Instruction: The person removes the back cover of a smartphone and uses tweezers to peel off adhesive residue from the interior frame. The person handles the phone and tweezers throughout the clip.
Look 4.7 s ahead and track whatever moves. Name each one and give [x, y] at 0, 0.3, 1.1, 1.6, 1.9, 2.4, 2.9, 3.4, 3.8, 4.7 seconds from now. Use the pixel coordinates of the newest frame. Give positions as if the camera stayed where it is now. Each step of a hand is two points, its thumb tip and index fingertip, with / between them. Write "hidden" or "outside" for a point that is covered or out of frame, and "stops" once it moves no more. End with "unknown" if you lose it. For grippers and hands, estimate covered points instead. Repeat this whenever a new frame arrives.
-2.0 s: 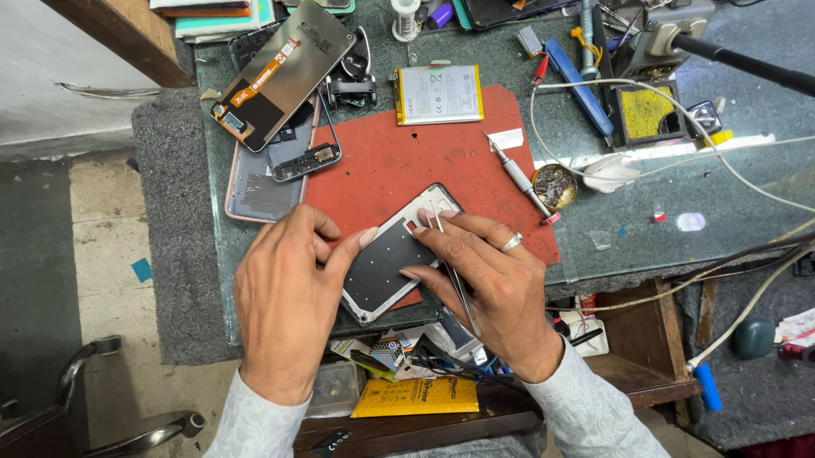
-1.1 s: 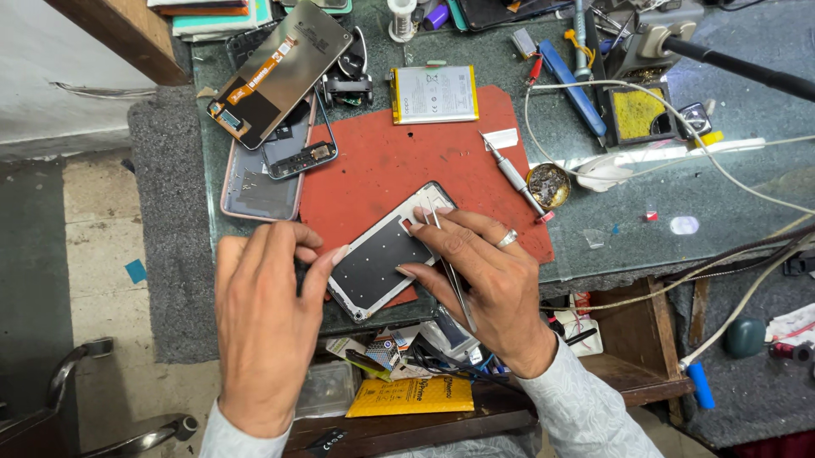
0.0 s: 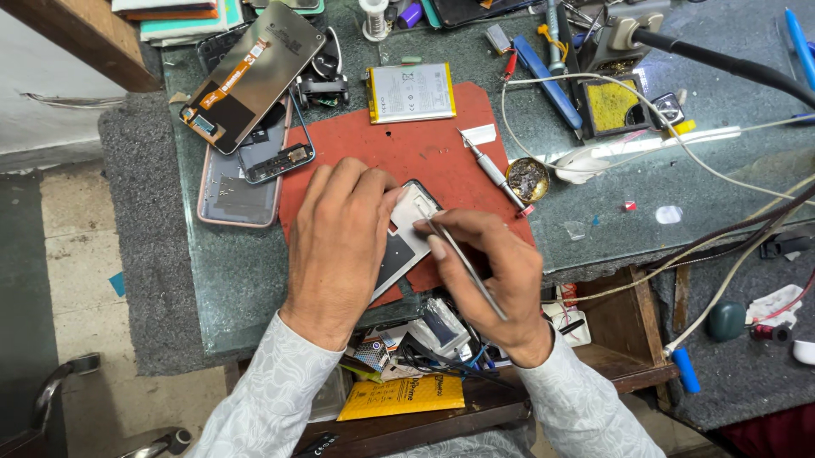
silver and black smartphone frame: [382, 246] [385, 243] [388, 241] [388, 241] [392, 234] stops
metal tweezers: [462, 263] [459, 262] [471, 281] [519, 258] [510, 270] [492, 273] [487, 275] [483, 273] [487, 266] [493, 264]
left hand: [400, 197]/[384, 193] [393, 187]/[375, 190] [389, 185]/[376, 193] [422, 245]/[373, 175] [430, 256]/[390, 185] [436, 254]/[387, 193] stops
right hand: [440, 241]/[444, 217] [436, 241]/[440, 218] [442, 260]/[442, 244] [485, 237]/[489, 222] [477, 244]/[488, 237] [468, 241]/[476, 235] stops

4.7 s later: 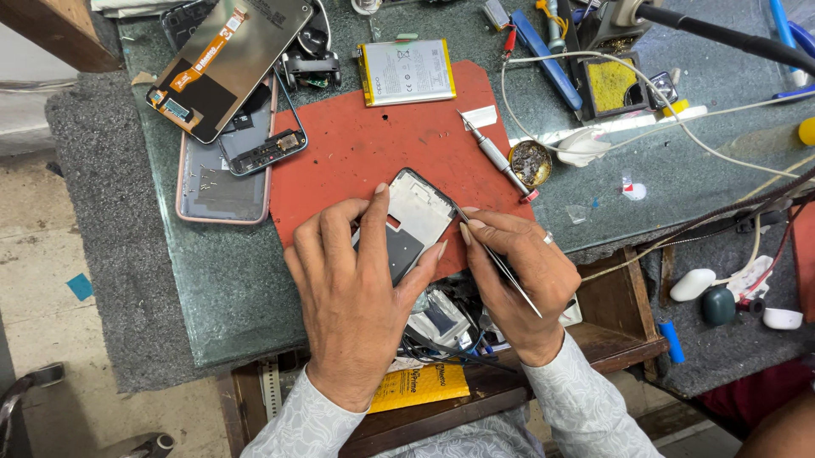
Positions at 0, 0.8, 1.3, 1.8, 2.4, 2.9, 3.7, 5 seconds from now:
metal tweezers: [497, 260] [492, 254] [504, 244] [514, 230] [488, 213] [472, 216] [471, 220] [488, 224]
right hand: [467, 231]/[476, 225] [466, 227]/[464, 215] [466, 220]/[471, 211] [470, 211]/[474, 203] [454, 202]/[455, 189] [442, 203]/[446, 191] [444, 206]/[448, 194] [451, 203]/[458, 195]

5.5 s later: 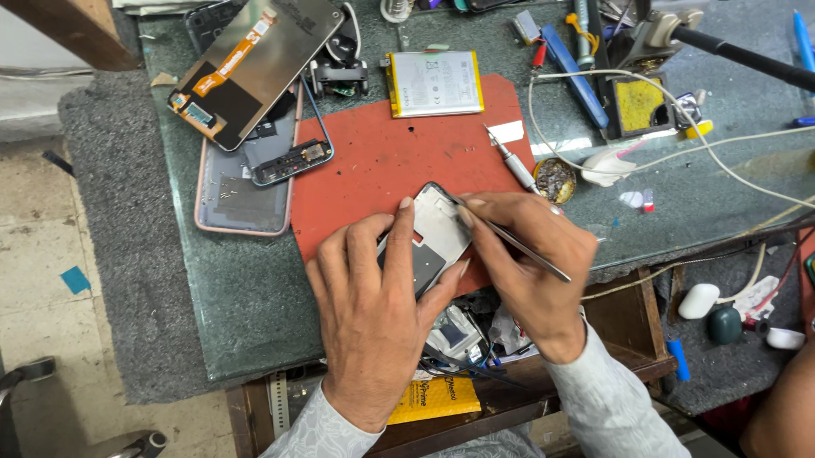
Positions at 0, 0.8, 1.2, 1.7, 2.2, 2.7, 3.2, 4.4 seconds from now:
silver and black smartphone frame: [414, 249] [412, 250] [414, 250] [416, 255] [421, 254] [437, 260] [421, 245] [426, 241]
metal tweezers: [511, 238] [531, 263] [569, 268] [549, 297] [582, 294] [585, 297] [541, 307] [416, 306]
left hand: [459, 272]/[403, 207] [458, 275]/[403, 209] [466, 278]/[405, 203] [465, 305]/[473, 291] [458, 267]/[410, 186] [430, 234]/[403, 238] [397, 306]/[320, 241] [391, 328]/[337, 256]
right hand: [471, 216]/[478, 208] [491, 239]/[498, 232] [520, 250]/[525, 243] [512, 305]/[515, 296] [548, 292]/[547, 282] [551, 293]/[551, 285] [495, 303]/[499, 280] [389, 299]/[385, 286]

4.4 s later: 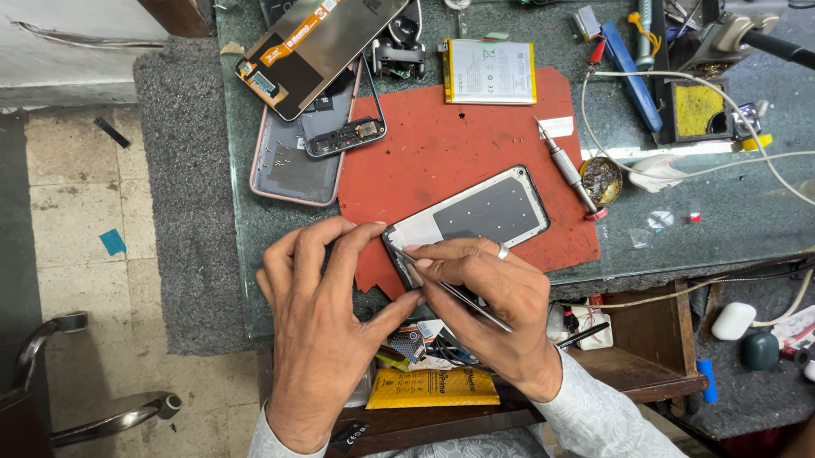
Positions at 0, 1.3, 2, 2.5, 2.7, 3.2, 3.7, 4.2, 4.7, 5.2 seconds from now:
left hand: [421, 310]/[376, 232] [418, 308]/[376, 231] [420, 310]/[377, 232] [420, 311]/[377, 231] [419, 311]/[377, 231] [420, 310]/[377, 232] [420, 309]/[377, 231] [420, 307]/[377, 230] [418, 308]/[375, 230] [384, 250]/[373, 230]

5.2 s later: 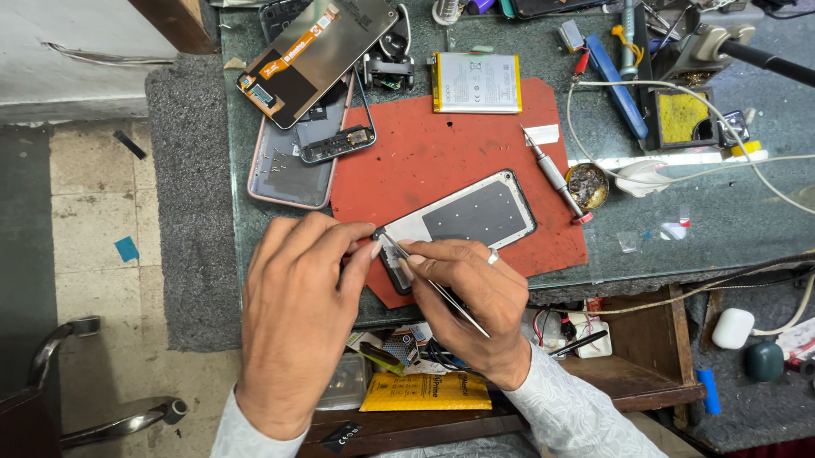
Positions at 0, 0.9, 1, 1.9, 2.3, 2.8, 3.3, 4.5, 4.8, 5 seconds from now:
metal tweezers: [437, 284] [444, 286] [441, 284] [438, 293] [435, 290] [436, 288] [434, 284] [435, 274] [492, 231] [466, 218]
left hand: [374, 248]/[365, 229] [379, 250]/[367, 237] [373, 253]/[364, 236] [383, 272]/[366, 242] stops
right hand: [412, 271]/[415, 262] [414, 266]/[425, 262] [414, 266]/[425, 262] [407, 274]/[410, 266] [407, 272]/[408, 263] [407, 268]/[410, 259] [402, 266]/[412, 262] [410, 263]/[418, 261] [445, 221]/[453, 215] [424, 225]/[430, 219]

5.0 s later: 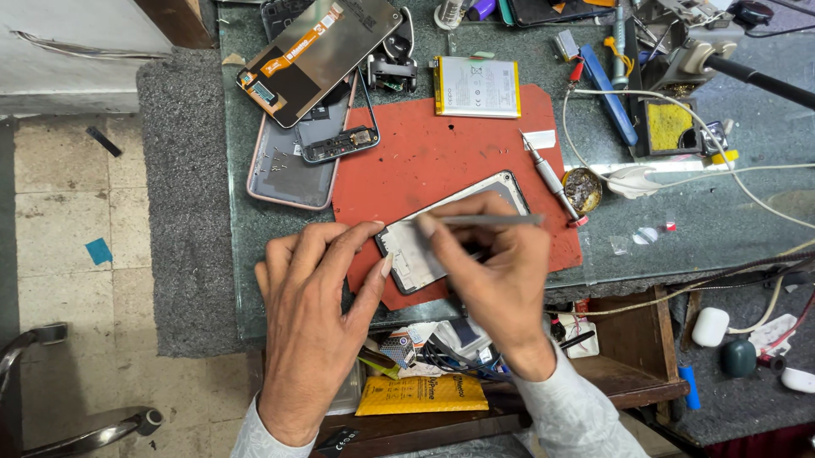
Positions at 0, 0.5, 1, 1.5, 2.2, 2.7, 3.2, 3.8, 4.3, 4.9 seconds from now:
metal tweezers: [471, 220] [527, 211] [467, 264] [459, 271] [503, 231] [488, 244] [514, 238] [530, 243] [532, 240] [523, 239]
left hand: [389, 272]/[375, 225] [390, 273]/[374, 229] [393, 273]/[380, 222] [432, 305]/[396, 223] [433, 300]/[393, 223] [433, 298]/[393, 223] [432, 300]/[392, 223] [456, 214]/[449, 184] [456, 191]/[444, 188] [438, 187]/[443, 167]
right hand: [430, 227]/[435, 221] [475, 204]/[478, 198] [434, 251]/[444, 241] [429, 258]/[437, 248] [455, 225]/[460, 211] [448, 235]/[454, 226] [484, 221]/[489, 219] [498, 218]/[508, 212] [497, 220]/[508, 210] [491, 219]/[501, 211]

